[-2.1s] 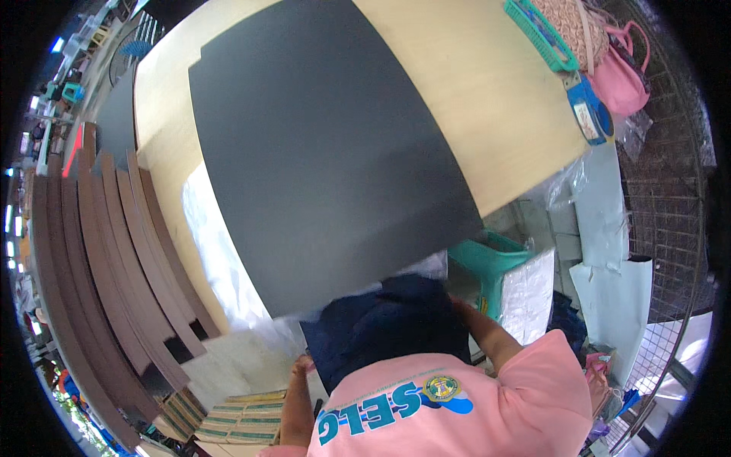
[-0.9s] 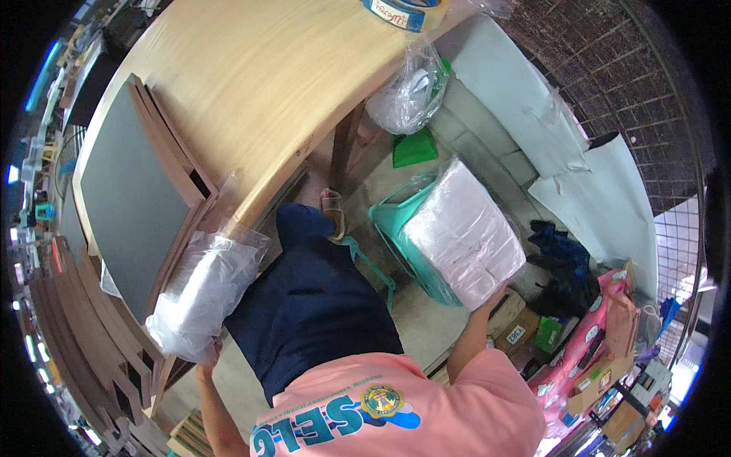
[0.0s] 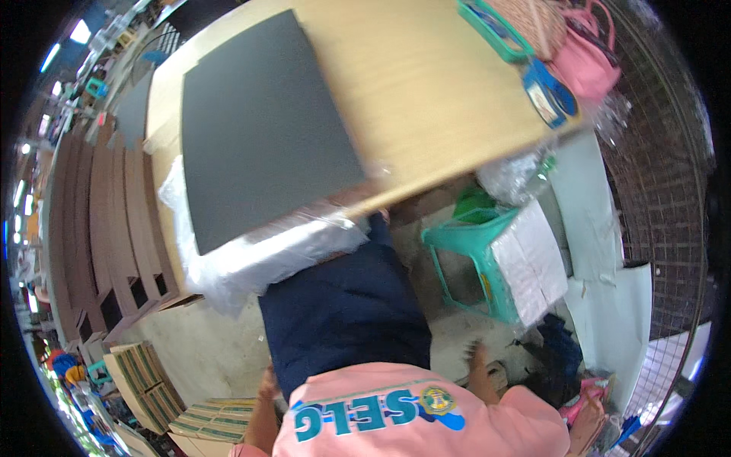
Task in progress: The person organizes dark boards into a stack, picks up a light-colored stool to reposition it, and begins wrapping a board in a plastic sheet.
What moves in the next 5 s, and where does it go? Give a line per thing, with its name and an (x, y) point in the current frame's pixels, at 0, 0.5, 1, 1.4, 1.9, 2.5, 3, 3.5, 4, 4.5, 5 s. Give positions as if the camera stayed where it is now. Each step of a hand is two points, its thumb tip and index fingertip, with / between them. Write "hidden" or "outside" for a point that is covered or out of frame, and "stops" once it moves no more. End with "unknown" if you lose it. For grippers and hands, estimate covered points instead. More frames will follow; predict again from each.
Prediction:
stack of black and white boards: (260, 131) (260, 131) (260, 131) (260, 131) (260, 131) (260, 131) (260, 131) (260, 131) (260, 131) (260, 131) (250, 110)
left hand: (272, 363)/(280, 355) (282, 335)/(310, 339) (299, 334)/(321, 326) (274, 313)/(295, 304) (285, 277)/(273, 275) (309, 297)/(318, 285) (320, 295)/(307, 290) (321, 288)/(309, 275) (317, 275)/(309, 277) (278, 294)/(274, 286) (172, 213)/(193, 208)
right hand: (471, 332)/(469, 336) (438, 306)/(442, 305) (441, 270)/(442, 273) (408, 221)/(409, 222) (393, 242)/(403, 235) (425, 232)/(433, 231) (407, 264)/(414, 254) (347, 265)/(347, 260) (347, 257)/(355, 258) (421, 237)/(411, 216) (338, 93)/(349, 124)

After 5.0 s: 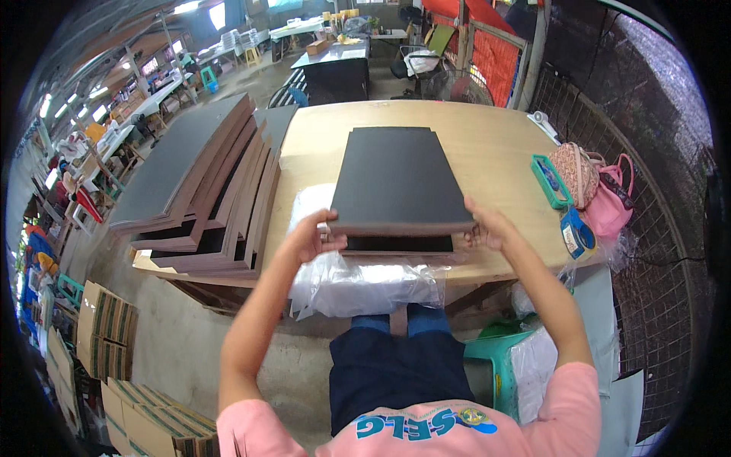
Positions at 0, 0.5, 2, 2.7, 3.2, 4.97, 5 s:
stack of black and white boards: (397, 183) (412, 201) (415, 270) (403, 275) (411, 272) stops
clear plastic bag: hidden hidden (327, 250) (317, 267) (319, 259) (424, 332) (447, 335)
left hand: (329, 209)/(336, 219) (363, 265)/(343, 256) (319, 225)/(312, 233) (298, 230)/(284, 213) (310, 196)/(308, 194) (308, 364)/(332, 376) (337, 371)/(353, 384)
right hand: (463, 195)/(457, 217) (459, 238)/(462, 227) (467, 292)/(467, 278) (448, 233)/(455, 217) (326, 199)/(314, 181) (473, 372)/(448, 384) (476, 361)/(453, 378)

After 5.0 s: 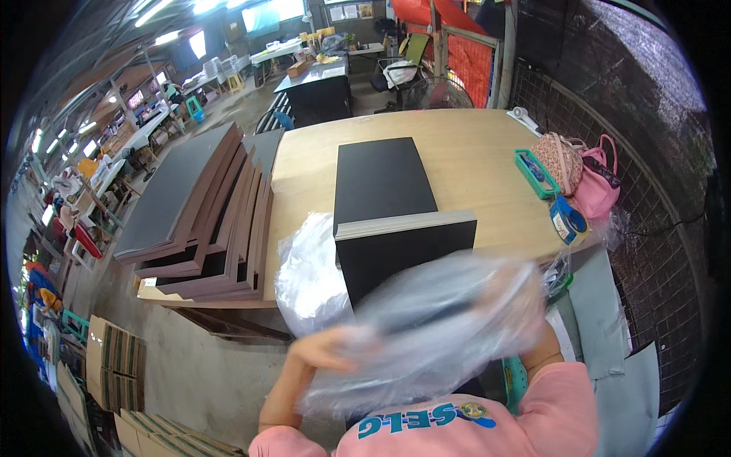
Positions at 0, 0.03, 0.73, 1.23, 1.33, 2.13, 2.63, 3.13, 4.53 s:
black and white board: hidden hidden (406, 318) (406, 351) (411, 363) (419, 385) (425, 384) (417, 375) (417, 375)
clear plastic bag: (425, 331) (447, 333) (408, 290) (410, 346) (421, 365) (422, 394) (425, 386) (417, 377) (417, 377)
left hand: (315, 369)/(338, 379) (342, 373)/(359, 385) (344, 293)/(349, 270) (331, 344)/(345, 349) (345, 358)/(357, 357) (359, 365)/(357, 364) (368, 353)/(371, 357) (340, 330)/(334, 334) (306, 207)/(294, 204)
right hand: (473, 362)/(452, 378) (475, 351)/(457, 371) (489, 262)/(483, 240) (502, 323)/(485, 328) (508, 339)/(495, 344) (476, 354)/(471, 349) (460, 333)/(460, 327) (478, 327)/(480, 322) (290, 187)/(283, 177)

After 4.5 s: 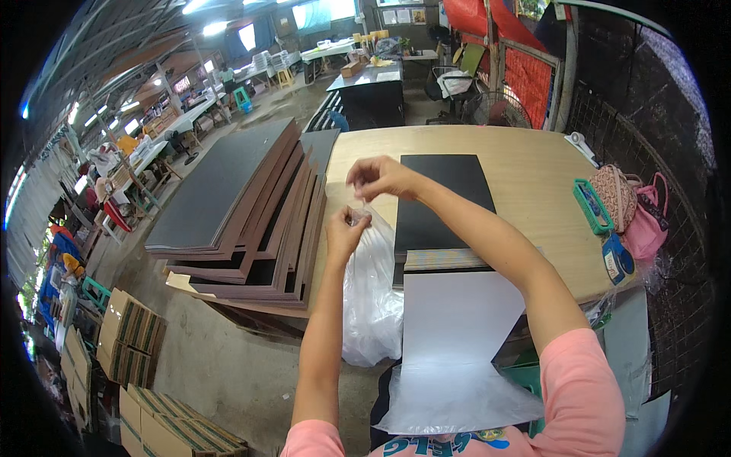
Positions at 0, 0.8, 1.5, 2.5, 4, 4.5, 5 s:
black and white board: hidden hidden hidden hidden (478, 404) (494, 405) (488, 421)
clear plastic bag: (369, 280) (383, 273) (353, 316) (504, 366) (482, 402) (497, 417) (495, 418)
left hand: (377, 218)/(364, 213) (374, 208)/(361, 195) (308, 324)/(322, 307) (399, 345)/(396, 347) (402, 367)/(405, 370) (398, 390)/(398, 381) (398, 383)/(397, 372)
right hand: (367, 196)/(358, 183) (384, 207)/(383, 203) (354, 312)/(367, 315) (571, 362)/(566, 358) (561, 386)/(527, 396) (576, 405)/(565, 405) (569, 390)/(534, 394)

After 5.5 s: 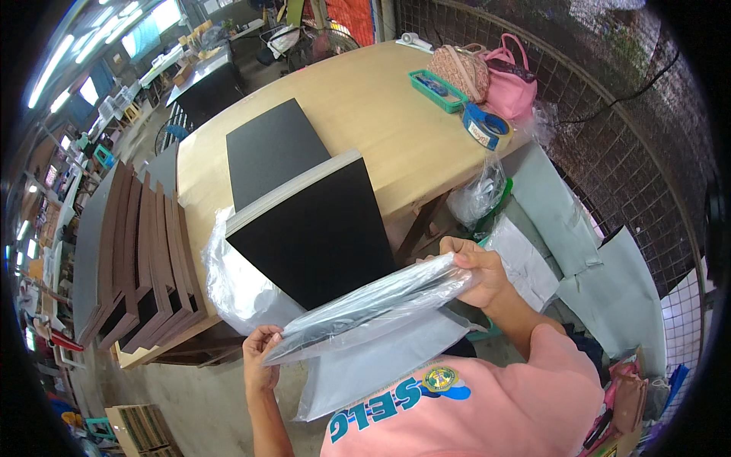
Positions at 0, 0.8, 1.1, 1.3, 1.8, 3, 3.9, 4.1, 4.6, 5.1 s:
black and white board: (365, 318) (350, 295) (384, 347) (388, 349) (372, 336) stops
clear plastic bag: (368, 308) (350, 295) (389, 346) (390, 348) (374, 338) stops
clear plastic bag: hidden hidden hidden hidden (243, 284) (228, 277) (250, 336) (262, 366) (325, 326) (312, 266)
left hand: (280, 336)/(278, 331) (283, 329)/(282, 323) (310, 333)/(309, 329) (310, 322)/(309, 319) (220, 277)/(224, 279) (199, 215)/(201, 226) (253, 386)/(269, 367) (182, 380)/(207, 390) (213, 333)/(235, 318) (254, 293)/(255, 292)
right hand: (458, 257)/(447, 255) (419, 246)/(410, 240) (415, 274)/(412, 269) (406, 272)/(406, 266) (429, 265)/(435, 259) (204, 199)/(201, 191) (257, 231)/(263, 287) (362, 273)/(364, 299) (451, 272)/(443, 273) (397, 196)/(392, 194)

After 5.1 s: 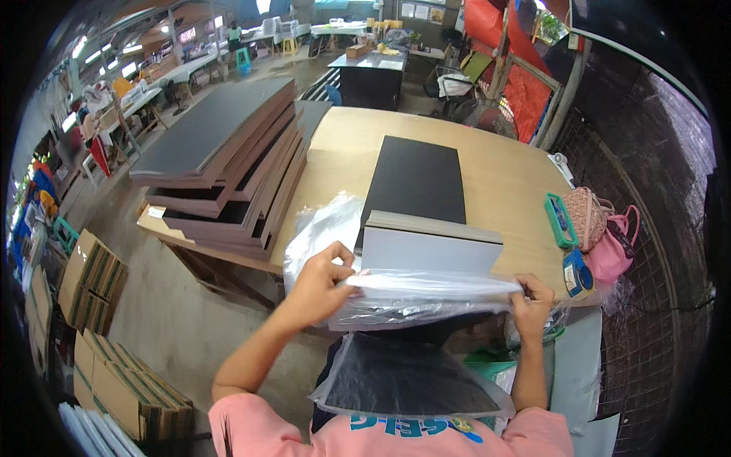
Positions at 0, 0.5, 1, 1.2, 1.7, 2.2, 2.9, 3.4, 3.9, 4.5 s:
black and white board: (425, 314) (407, 372) (402, 375) stops
clear plastic bag: (425, 297) (410, 380) (402, 378) stops
clear plastic bag: hidden hidden (308, 261) (336, 254) (321, 247) (330, 236) (282, 338) (384, 322) (411, 341) (437, 275)
left hand: (362, 283)/(362, 282) (346, 339)/(351, 341) (294, 216)/(294, 220) (328, 200)/(324, 197) (319, 193)/(315, 184) (332, 175)/(321, 155) (263, 298)/(286, 296) (314, 338)/(347, 326) (328, 307)/(349, 301) (370, 261)/(375, 226)
right hand: (510, 290)/(507, 286) (464, 363)/(462, 367) (443, 342)/(445, 345) (476, 335)/(483, 332) (363, 194)/(360, 178) (342, 176)/(343, 172) (379, 342)/(370, 342) (447, 314)/(423, 337) (533, 372)/(506, 383) (517, 278)/(517, 260)

